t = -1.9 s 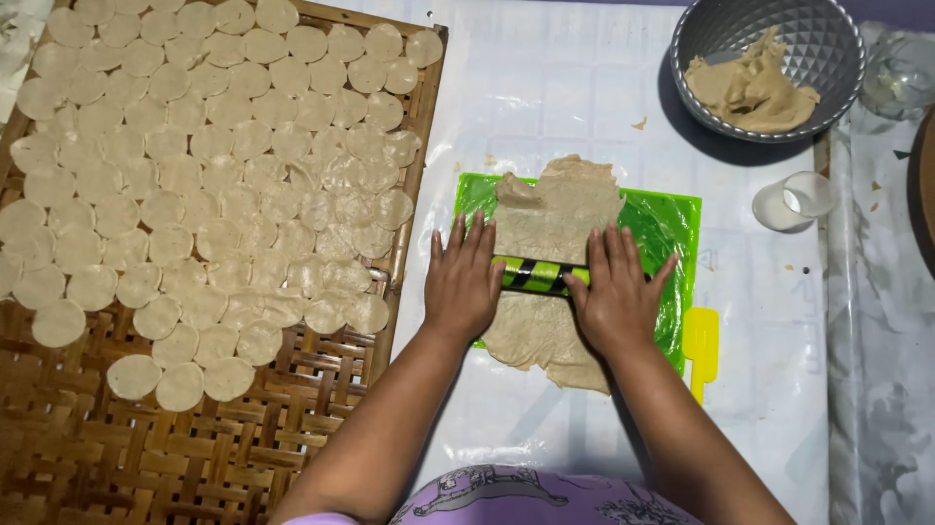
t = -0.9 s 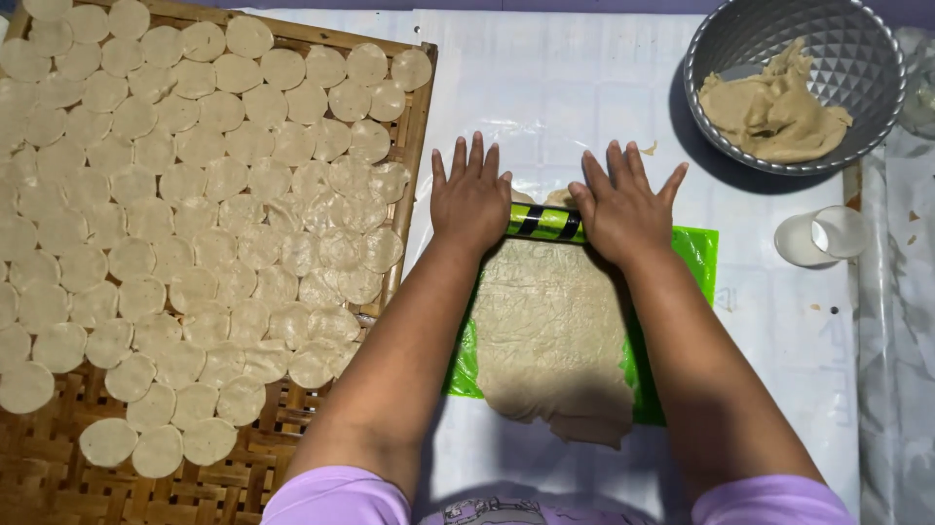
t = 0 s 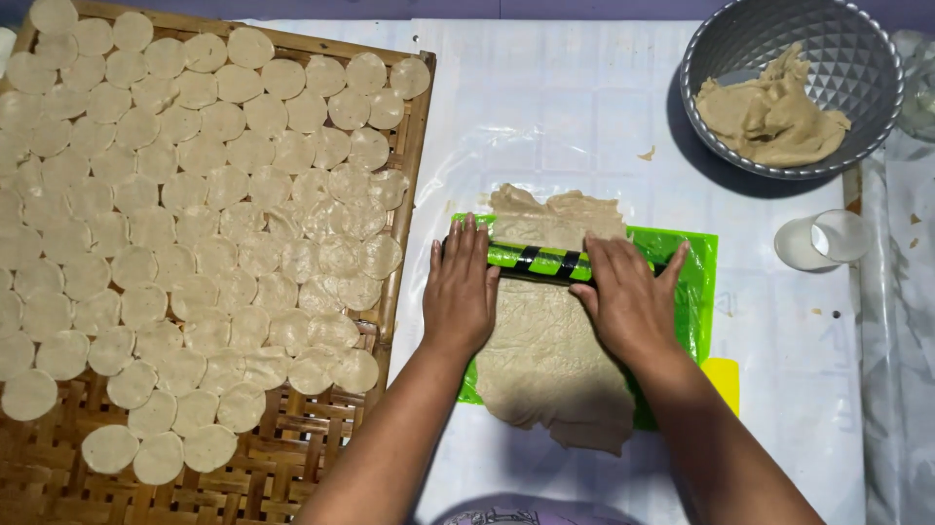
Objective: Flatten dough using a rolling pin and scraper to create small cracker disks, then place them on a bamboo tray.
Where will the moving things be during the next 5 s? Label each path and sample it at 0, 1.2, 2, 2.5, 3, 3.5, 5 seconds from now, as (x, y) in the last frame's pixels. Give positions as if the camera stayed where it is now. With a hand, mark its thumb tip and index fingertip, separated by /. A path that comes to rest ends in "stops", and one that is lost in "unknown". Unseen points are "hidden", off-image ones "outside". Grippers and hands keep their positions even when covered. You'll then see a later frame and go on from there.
green and black striped rolling pin: (552, 264) (537, 311) (538, 335) (528, 397) (548, 378) (556, 374) (570, 418)
left hand: (498, 267)/(485, 225) (481, 241)/(452, 205) (487, 277)/(465, 237) (487, 395)/(472, 349) (489, 400)/(487, 362) (522, 352)/(510, 313) (523, 454)/(523, 402)
right hand: (574, 287)/(589, 239) (563, 328)/(577, 287) (580, 287)/(596, 253) (566, 406)/(577, 356) (606, 411)/(598, 367) (590, 357)/(599, 320) (607, 450)/(608, 402)

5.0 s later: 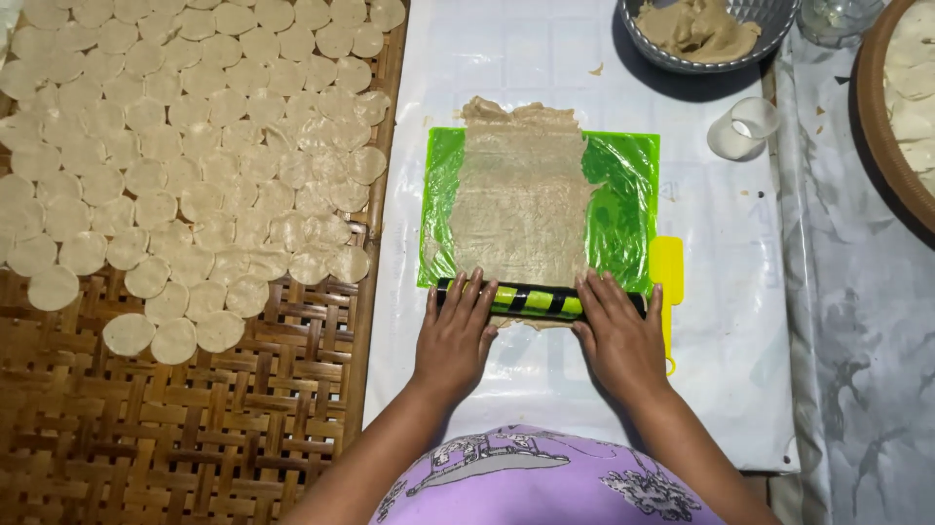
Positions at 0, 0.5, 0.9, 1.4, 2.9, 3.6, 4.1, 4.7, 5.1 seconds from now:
green and black striped rolling pin: (541, 302) (531, 232) (525, 153) (531, 131) (729, 216) stops
yellow plastic scraper: (668, 287) (668, 287) (668, 287) (668, 287) (679, 278) (482, 308) (620, 328) (512, 116) (513, 101)
left hand: (497, 328)/(495, 283) (480, 259)/(489, 220) (483, 173)/(488, 133) (503, 88)/(481, 66) (505, 340)/(506, 316) (504, 342)/(506, 319) (502, 343)/(504, 319) (508, 345)/(503, 310) (506, 343)/(502, 307)
right hand: (573, 324)/(574, 281) (580, 261)/(575, 216) (567, 173)/(562, 132) (542, 88)/(563, 59) (685, 299)/(700, 282) (511, 295)/(513, 296) (664, 314)/(660, 318) (541, 124)/(541, 122) (536, 123)/(540, 115)

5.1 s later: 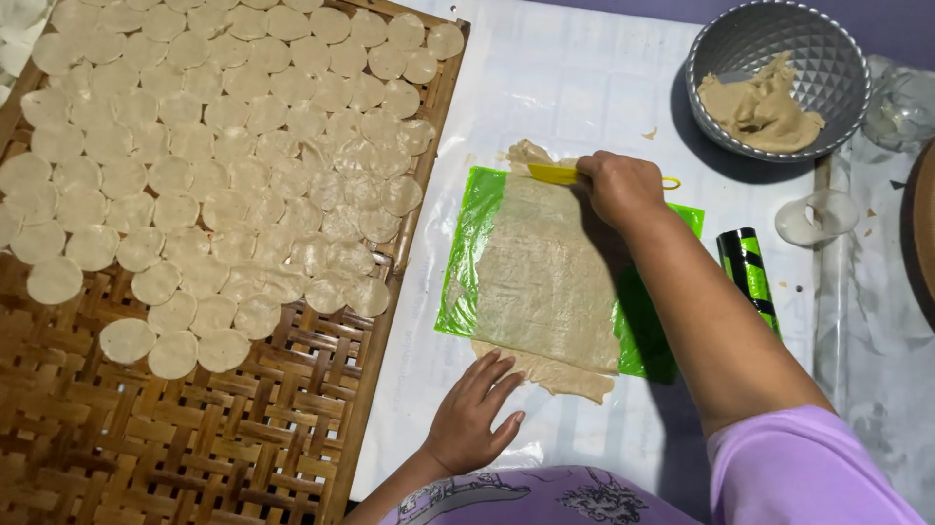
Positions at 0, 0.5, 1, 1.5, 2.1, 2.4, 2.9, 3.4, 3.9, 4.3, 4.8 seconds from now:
yellow plastic scraper: (573, 175) (694, 189) (586, 157) (539, 175) (503, 289) (551, 298) (643, 401) (540, 371) (589, 378) (552, 376) (649, 315)
ragged beige dough scrap: hidden (556, 166) (537, 158) (505, 175) (477, 282) (494, 279) stops
beige dough trimming: (552, 375) (552, 375) (552, 375) (552, 375) (552, 375) (552, 375) (552, 375) (527, 353) (522, 358) (513, 360) (637, 269)
left hand: (520, 413)/(521, 374) (522, 408)/(521, 370) (521, 407)/(520, 369) (518, 406)/(516, 367) (517, 406)/(514, 371) (501, 393)/(507, 360) (477, 385)/(482, 357) (533, 379)/(524, 361) (490, 367)/(497, 358) (463, 374)/(472, 343) (475, 377)/(483, 349)
right hand: (576, 187)/(581, 178) (695, 189)/(715, 194) (583, 157)/(603, 162) (542, 178)/(551, 197) (513, 312)/(494, 278) (586, 337)/(560, 302) (662, 416)/(668, 438) (566, 396)/(562, 395) (609, 396)/(615, 405) (567, 395)/(558, 399) (662, 367)/(658, 320)

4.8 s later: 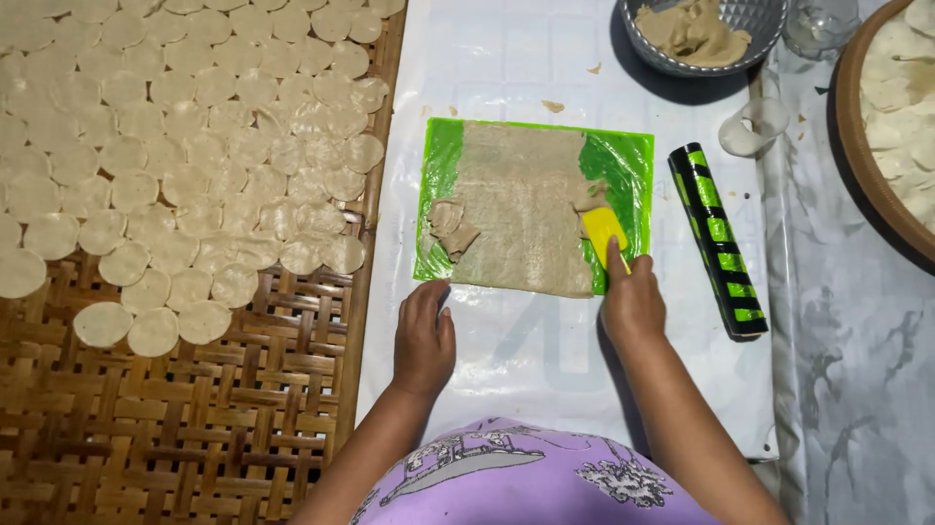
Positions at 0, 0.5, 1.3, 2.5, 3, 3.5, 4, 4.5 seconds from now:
green and black striped rolling pin: (717, 241) (720, 235) (502, 242) (475, 222) (459, 255) (473, 224) (460, 177) (476, 163)
yellow plastic scraper: (609, 245) (657, 258) stops
left hand: (444, 310)/(448, 283) (428, 306)/(430, 279) (444, 218)/(433, 186) (417, 159)/(412, 121) (419, 232)/(406, 201) (416, 231)/(414, 201) (426, 127)/(411, 104) (425, 126)/(414, 102)
right hand: (621, 286)/(614, 243) (718, 273)/(740, 246) (490, 257)/(487, 213) (519, 176)/(540, 150) (490, 275)/(501, 228) (495, 247)/(507, 208) (492, 149)/(507, 119) (462, 153)/(491, 125)

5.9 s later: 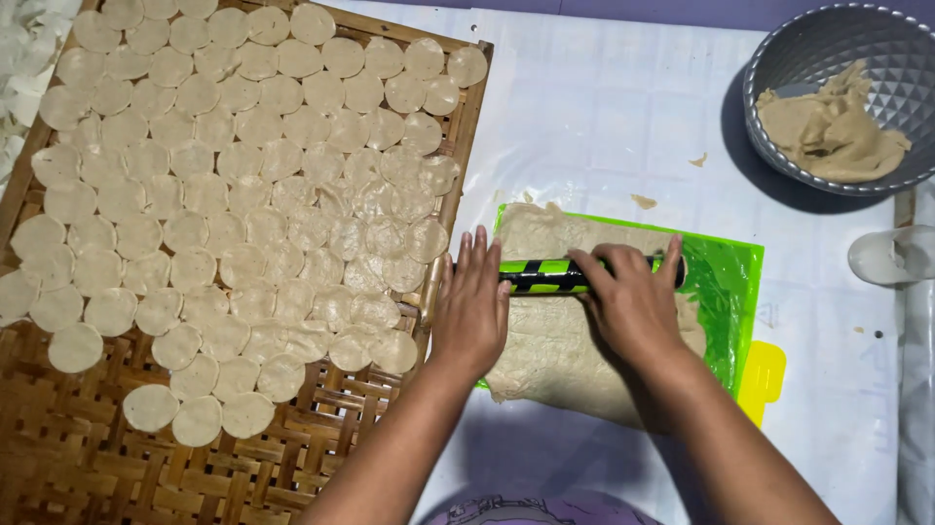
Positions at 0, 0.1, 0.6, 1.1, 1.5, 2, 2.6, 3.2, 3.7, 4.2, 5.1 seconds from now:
green and black striped rolling pin: (570, 276) (562, 271) (561, 210) (544, 250) (536, 329) (530, 383) (528, 438) (836, 387) (852, 419) stops
yellow plastic scraper: (760, 385) (760, 385) (760, 385) (760, 385) (760, 385) (760, 385) (760, 385) (760, 385) (744, 360) (515, 382) (705, 437)
left hand: (506, 281)/(496, 241) (512, 279)/(499, 239) (520, 136)/(495, 107) (463, 174)/(446, 134) (510, 231)/(482, 186) (491, 329)/(485, 287) (492, 418)/(477, 366) (504, 449)/(503, 412) (508, 444)/(510, 415) (507, 445)/(510, 416) (502, 447)/(501, 420)
right hand: (580, 299)/(573, 253) (567, 290)/(574, 240) (583, 143)/(599, 142) (591, 290)/(612, 252) (575, 285)/(589, 251) (553, 375)/(583, 325) (568, 434)/(571, 398) (812, 429)/(852, 431) (744, 393)/(757, 395) (539, 403)/(531, 400) (735, 480)/(737, 468)

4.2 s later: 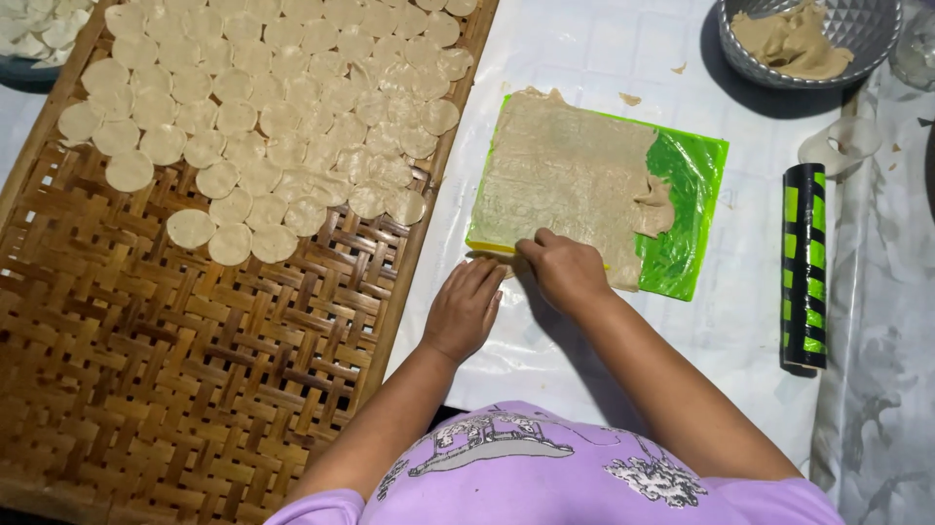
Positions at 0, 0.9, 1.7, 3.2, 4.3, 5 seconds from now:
green and black striped rolling pin: (804, 267) (804, 267) (804, 267) (835, 258) (665, 171) (680, 188)
yellow plastic scraper: (511, 251) (680, 327) (510, 287) (771, 242) stops
thin beige dough trimming: hidden (526, 268) (486, 264) (649, 208) hidden hidden
left hand: (501, 291)/(505, 267) (496, 291)/(497, 263) (468, 287)/(458, 247) (469, 278)/(450, 244) (625, 123)/(616, 94) (632, 110)/(615, 68)
right hand: (532, 255)/(525, 256) (702, 339)/(705, 337) (525, 295)/(521, 288) (800, 292)/(843, 259) (689, 142)/(698, 121) (748, 122)/(779, 98)

